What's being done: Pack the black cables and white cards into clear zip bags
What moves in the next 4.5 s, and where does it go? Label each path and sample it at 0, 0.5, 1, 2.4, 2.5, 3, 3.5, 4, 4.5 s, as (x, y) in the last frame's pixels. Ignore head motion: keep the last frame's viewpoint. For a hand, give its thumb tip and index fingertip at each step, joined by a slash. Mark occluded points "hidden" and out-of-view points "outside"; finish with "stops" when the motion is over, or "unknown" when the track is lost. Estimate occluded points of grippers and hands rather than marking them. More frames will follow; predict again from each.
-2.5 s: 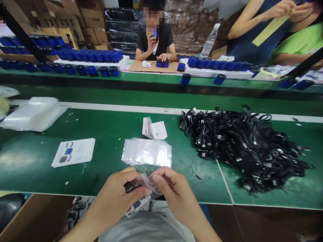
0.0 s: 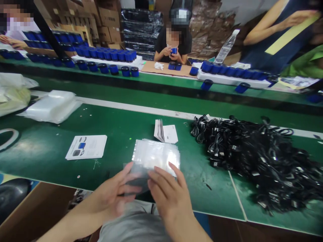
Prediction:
clear zip bag: (146, 176) (152, 171) (150, 164) (147, 178) (147, 177) (135, 175) (137, 177) (136, 172) (132, 158)
white printed card: hidden hidden hidden hidden hidden hidden (163, 131) (169, 154) (143, 201)
left hand: (124, 201)/(135, 171) (141, 161)/(145, 158) (136, 154)/(142, 151) (150, 184)/(149, 193) (150, 186)/(148, 195) (148, 185)/(144, 197) (146, 182)/(142, 195) (144, 177)/(142, 187) (133, 165)/(134, 175)
right hand: (155, 183)/(147, 185) (164, 169)/(162, 174) (160, 161)/(156, 156) (151, 186)/(152, 195) (152, 185)/(152, 195) (157, 183)/(152, 190) (161, 121)/(165, 124) (171, 147)/(175, 158) (143, 208)/(144, 200)

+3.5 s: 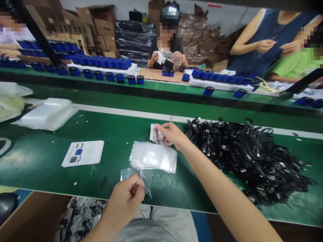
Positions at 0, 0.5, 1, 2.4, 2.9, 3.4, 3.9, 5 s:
clear zip bag: (135, 179) (134, 175) (130, 161) (141, 173) (137, 175) (137, 174) (142, 180) (143, 183)
white printed card: (159, 134) (165, 156) (142, 202) (139, 171) (134, 171) (132, 171) (135, 174) (138, 180)
coiled black cable: hidden hidden hidden (208, 157) (170, 180) (154, 187) (150, 186) (146, 185)
left hand: (144, 184)/(140, 197) (142, 179)/(140, 190) (131, 168)/(132, 178) (148, 187)/(149, 198) (146, 182)/(149, 189) (146, 185)/(149, 190) (145, 194)/(150, 201) (145, 193)/(152, 200)
right hand: (157, 125)/(161, 128) (166, 149)/(170, 159) (141, 210)/(143, 202) (198, 150)/(201, 154) (178, 175)/(175, 176) (167, 191)/(158, 187) (157, 190)/(155, 187) (157, 191)/(150, 198)

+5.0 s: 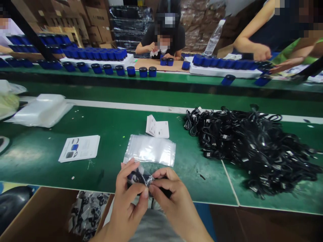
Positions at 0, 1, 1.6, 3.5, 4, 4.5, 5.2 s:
clear zip bag: (138, 177) (147, 177) (147, 181) (104, 223) hidden hidden hidden
white printed card: (132, 173) hidden (144, 188) (104, 224) hidden hidden hidden
coiled black cable: (141, 178) (146, 177) (139, 180) (100, 223) hidden hidden hidden
clear zip bag: hidden hidden hidden (150, 149) (140, 166) (140, 182) (137, 173)
left hand: (140, 186)/(147, 193) (148, 194)/(155, 203) (149, 183)/(140, 190) (112, 200)/(107, 214) (98, 188)/(117, 178) (134, 178)/(136, 174) (141, 185)/(145, 182)
right hand: (152, 184)/(145, 191) (161, 178)/(151, 179) (156, 191)/(156, 174) (150, 170)/(149, 160) (147, 174)/(139, 170) (154, 176)/(150, 180) (146, 182)/(150, 190)

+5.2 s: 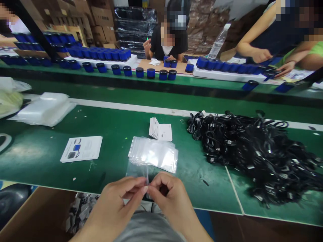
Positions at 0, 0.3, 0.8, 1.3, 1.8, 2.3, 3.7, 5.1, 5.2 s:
clear zip bag: (140, 176) (142, 178) (144, 173) (146, 175) (140, 181) (131, 161) (150, 153) (142, 175) (141, 175)
white printed card: hidden hidden hidden hidden (156, 128) (165, 143) (154, 189) (138, 170) (138, 169)
left hand: (144, 189)/(147, 186) (145, 186)/(149, 191) (141, 185)/(145, 190) (141, 185)/(138, 200) (133, 187)/(129, 201) (128, 164)/(129, 178) (139, 174)/(142, 184) (149, 180)/(150, 193) (149, 180)/(150, 193)
right hand: (149, 185)/(153, 194) (144, 188)/(149, 195) (149, 183)/(147, 188) (156, 186)/(152, 198) (152, 117)/(160, 115) (167, 139)/(171, 145) (160, 196)/(155, 184) (209, 136)/(209, 136) (208, 137)/(208, 136)

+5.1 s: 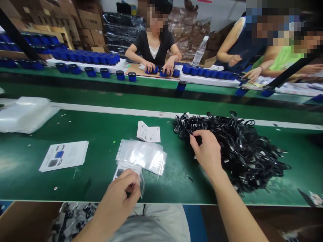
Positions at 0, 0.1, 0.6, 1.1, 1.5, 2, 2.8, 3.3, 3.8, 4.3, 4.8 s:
clear zip bag: (130, 177) (129, 177) (128, 177) (128, 179) (131, 182) (133, 198) (145, 199) (139, 210) (85, 232) hidden hidden
white printed card: (126, 173) (125, 173) (123, 173) (123, 174) (124, 179) (131, 206) (145, 201) (140, 214) (87, 233) hidden hidden
coiled black cable: (195, 140) (195, 142) (141, 189) (140, 185) (137, 184) (125, 194) (141, 200) (135, 212) (79, 234) hidden hidden
clear zip bag: hidden hidden hidden hidden hidden hidden hidden hidden (143, 154) (140, 155) (134, 183)
left hand: (137, 182)/(137, 195) (137, 182)/(138, 195) (133, 185)/(136, 194) (131, 192)/(134, 201) (136, 200)/(142, 207) (137, 189)/(138, 195) (133, 185)/(134, 195) (137, 188)/(139, 198) (94, 213)/(87, 229) (87, 215)/(107, 187) (127, 179)/(131, 174)
right hand: (192, 136)/(192, 136) (190, 137)/(191, 136) (145, 188)/(137, 193) (141, 196)/(136, 186) (145, 188)/(145, 184) (142, 193)/(141, 186) (153, 185)/(151, 194) (145, 192)/(145, 203) (139, 178)/(140, 169) (150, 165)/(143, 164) (148, 181)/(145, 183)

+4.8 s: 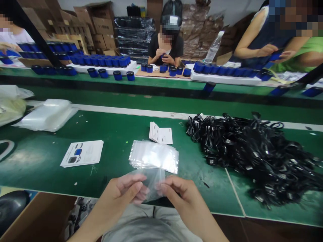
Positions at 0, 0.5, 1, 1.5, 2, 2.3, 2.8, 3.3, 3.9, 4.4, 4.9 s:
clear zip bag: (148, 184) (141, 178) (146, 179) (149, 181) (149, 174) (148, 182) (143, 185) (133, 147) (136, 148) (141, 165) (139, 179)
white printed card: hidden hidden hidden hidden hidden hidden (155, 132) (147, 181) (141, 193) (151, 180) (136, 176)
left hand: (141, 180)/(144, 175) (146, 195)/(148, 190) (146, 191)/(149, 200) (149, 192)/(151, 203) (146, 187)/(146, 198) (134, 194)/(134, 204) (134, 192)/(127, 204) (127, 161)/(129, 168) (130, 167)/(131, 173) (147, 187)/(148, 196) (147, 197)/(149, 208)
right hand: (163, 183)/(159, 185) (148, 191)/(155, 199) (145, 196)/(153, 202) (147, 198)/(151, 203) (154, 191)/(146, 194) (159, 179)/(156, 187) (150, 124)/(157, 121) (150, 172)/(153, 186) (152, 199)/(142, 191) (158, 192)/(152, 198) (157, 195)/(151, 192)

